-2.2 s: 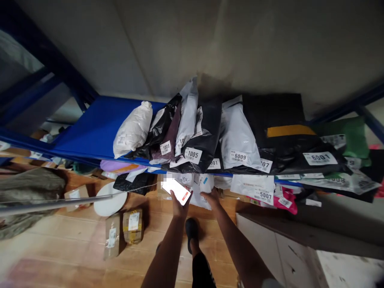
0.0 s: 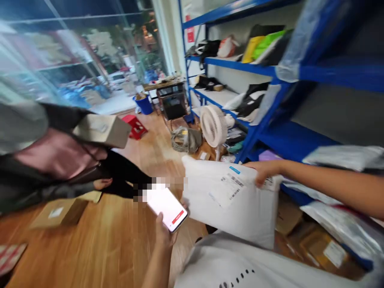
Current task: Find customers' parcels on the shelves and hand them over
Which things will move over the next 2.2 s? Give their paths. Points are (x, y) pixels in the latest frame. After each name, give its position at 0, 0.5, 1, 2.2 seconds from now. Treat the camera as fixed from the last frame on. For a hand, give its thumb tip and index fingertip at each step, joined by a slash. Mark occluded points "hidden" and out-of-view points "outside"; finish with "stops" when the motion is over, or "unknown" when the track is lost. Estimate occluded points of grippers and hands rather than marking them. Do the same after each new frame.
smartphone: (165, 206) (173, 205) (177, 202) (177, 194)
large white padded mailer: (231, 200) (225, 193) (228, 189) (221, 181)
left hand: (161, 211)/(172, 199) (182, 217)/(183, 201) (188, 212)/(186, 196) (187, 200)/(183, 191)
right hand: (257, 186)/(237, 176) (241, 177)/(224, 175) (244, 172)/(228, 171) (240, 166)/(227, 164)

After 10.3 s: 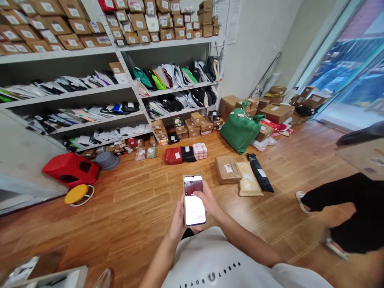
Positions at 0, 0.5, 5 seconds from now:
smartphone: (194, 201) (191, 154) (226, 145)
left hand: (181, 200)/(187, 191) (184, 151)/(188, 152) (220, 142)/(223, 143)
right hand: (194, 194)/(194, 186) (193, 140)/(194, 142) (231, 143)/(232, 137)

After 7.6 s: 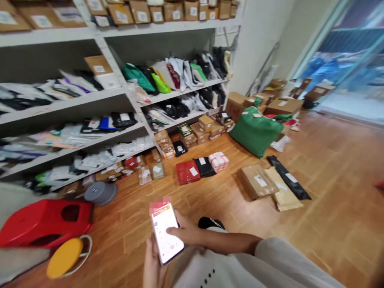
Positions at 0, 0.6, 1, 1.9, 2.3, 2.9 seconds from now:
smartphone: (167, 232) (139, 202) (124, 164) (75, 156) (65, 154) (63, 152)
right hand: (167, 232)/(167, 218) (142, 202)/(139, 196) (123, 160)/(122, 160) (72, 160)/(67, 152) (57, 159)/(57, 152) (67, 152)/(67, 151)

